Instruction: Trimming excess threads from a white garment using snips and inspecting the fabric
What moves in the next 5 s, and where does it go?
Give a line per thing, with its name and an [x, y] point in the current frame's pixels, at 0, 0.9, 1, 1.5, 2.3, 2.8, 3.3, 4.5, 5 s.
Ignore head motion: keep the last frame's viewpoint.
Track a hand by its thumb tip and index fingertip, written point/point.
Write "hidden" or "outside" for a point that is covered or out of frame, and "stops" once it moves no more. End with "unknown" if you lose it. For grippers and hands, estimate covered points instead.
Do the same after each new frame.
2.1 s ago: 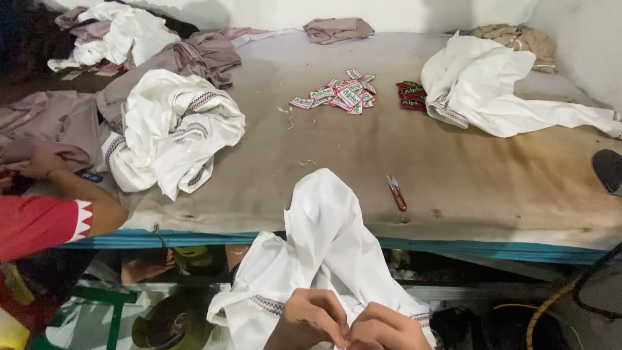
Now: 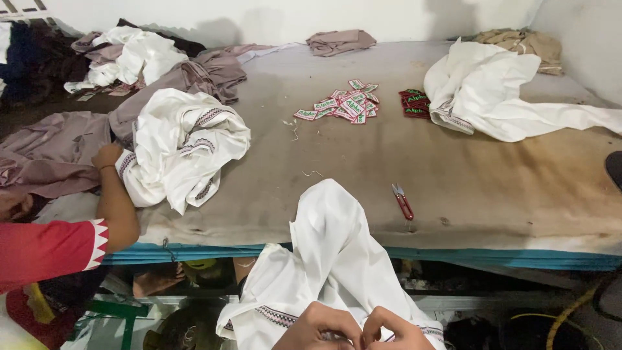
white shirt with patterned trim: [327, 270] [323, 269] [322, 270] [323, 271] [321, 271] [322, 272] [327, 275] [332, 282] [335, 289]
left hand: [361, 346]/[359, 347] [359, 319]/[358, 328] [359, 320]/[357, 328] [362, 325]/[361, 331] [360, 318]/[373, 316] [363, 326]/[372, 319] [370, 331]/[374, 332] [328, 303]/[340, 307] [333, 286]/[332, 288]
right hand: [363, 346]/[375, 347] [364, 338]/[356, 328] [366, 337]/[357, 325] [360, 340]/[369, 331] [378, 328]/[376, 320] [384, 333]/[383, 325] [401, 330]/[402, 333] [384, 318]/[375, 323] [411, 293]/[419, 286]

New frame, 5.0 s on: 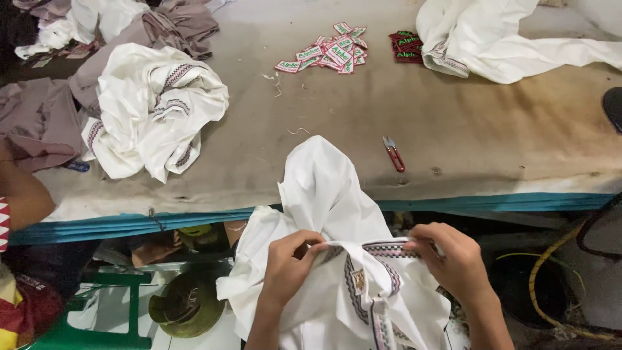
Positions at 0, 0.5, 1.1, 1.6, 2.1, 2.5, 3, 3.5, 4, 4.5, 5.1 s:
white shirt with patterned trim: [328, 248] [325, 242] [321, 239] [315, 232] [316, 229] [320, 230] [317, 231] [323, 230] stops
left hand: [327, 245]/[326, 247] [334, 274]/[346, 271] [304, 260]/[307, 259] [323, 271]/[330, 276] [325, 267]/[324, 272] [325, 265]/[318, 265] [340, 274]/[335, 283] [351, 284]/[349, 288] [342, 285]/[338, 288] [336, 272]/[336, 278] [329, 276]/[333, 277]
right hand: [405, 246]/[414, 239] [423, 273]/[428, 269] [411, 272]/[406, 266] [345, 269]/[339, 267] [337, 267]/[330, 274] [340, 272]/[334, 274] [342, 277]/[340, 285] [346, 293]/[357, 301] [336, 298]/[326, 296] [334, 281]/[340, 285] [332, 272]/[327, 264]

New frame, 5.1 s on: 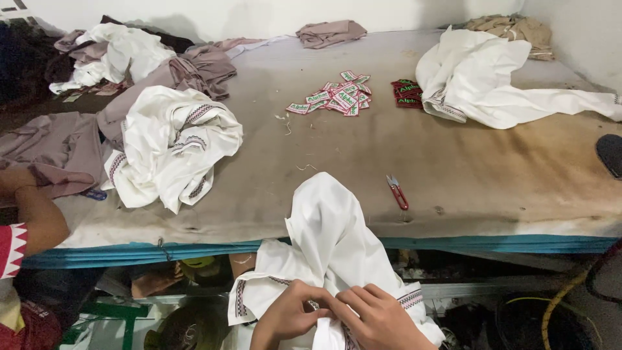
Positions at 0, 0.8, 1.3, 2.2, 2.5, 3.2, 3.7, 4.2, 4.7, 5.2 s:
left hand: [333, 313]/[336, 314] [335, 301]/[343, 294] [328, 309]/[326, 312] [347, 309]/[346, 304] [333, 301]/[331, 298] [297, 288]/[301, 292] [332, 313]/[338, 307] [337, 301]/[339, 305] [333, 297]/[333, 303] [348, 306]/[341, 311]
right hand: [336, 309]/[331, 300] [361, 304]/[351, 291] [356, 318]/[357, 311] [414, 325]/[409, 314] [415, 294]/[411, 286] [430, 323]/[425, 327] [350, 308]/[343, 308] [357, 297]/[349, 306] [347, 302]/[340, 304] [364, 305]/[356, 314]

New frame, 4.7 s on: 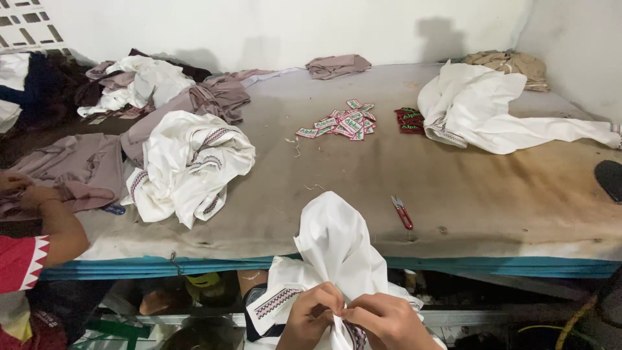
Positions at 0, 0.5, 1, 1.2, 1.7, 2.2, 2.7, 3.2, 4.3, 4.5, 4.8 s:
white shirt with patterned trim: [330, 272] [331, 272] [333, 275] [333, 275] [335, 276] [332, 273] [331, 273] [335, 272] [335, 285] stops
left hand: [339, 307]/[339, 313] [353, 315]/[346, 318] [363, 318]/[361, 323] [359, 323]/[359, 324] [350, 326]/[360, 319] [359, 326]/[363, 311] [357, 322]/[358, 311] [345, 323]/[348, 317] [322, 304]/[324, 303] [309, 296]/[315, 294] [285, 289]/[299, 291]
right hand: [352, 313]/[346, 314] [368, 314]/[361, 322] [364, 322]/[360, 319] [357, 331]/[351, 326] [361, 323]/[367, 329] [369, 308]/[377, 320] [362, 318]/[357, 317] [359, 322]/[356, 337] [416, 292]/[413, 297] [415, 292]/[410, 294] [404, 291]/[404, 281]

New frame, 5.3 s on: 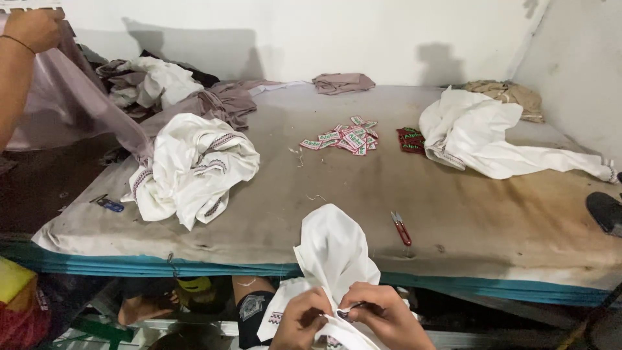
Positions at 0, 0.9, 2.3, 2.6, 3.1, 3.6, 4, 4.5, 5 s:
left hand: [329, 315]/[328, 317] [330, 310]/[325, 315] [328, 311]/[326, 315] [332, 316]/[330, 322] [330, 314]/[330, 318] [339, 320]/[343, 324] [337, 314]/[343, 323] [330, 307]/[338, 313] [331, 318]/[334, 315]
right hand: [345, 310]/[343, 315] [333, 316]/[335, 315] [342, 320]/[340, 324] [348, 316]/[347, 325] [338, 319]/[328, 311] [341, 318]/[330, 319] [343, 316]/[346, 324] [342, 306]/[356, 318] [339, 310]/[355, 321]

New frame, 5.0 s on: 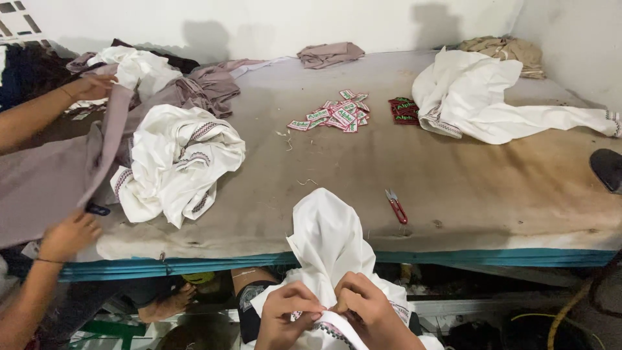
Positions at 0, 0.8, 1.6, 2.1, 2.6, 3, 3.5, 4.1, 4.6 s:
left hand: [321, 312]/[324, 309] [326, 312]/[323, 317] [324, 307]/[328, 307] [316, 320]/[322, 330] [323, 321]/[325, 323] [338, 316]/[338, 318] [327, 313]/[327, 316] [320, 323]/[325, 324] [341, 339]/[346, 321]
right hand: [328, 305]/[345, 315] [323, 314]/[342, 321] [340, 304]/[349, 318] [320, 327]/[338, 334] [322, 324]/[339, 332] [336, 314]/[342, 327] [335, 308]/[330, 311] [335, 318]/[331, 324] [358, 318]/[355, 331]

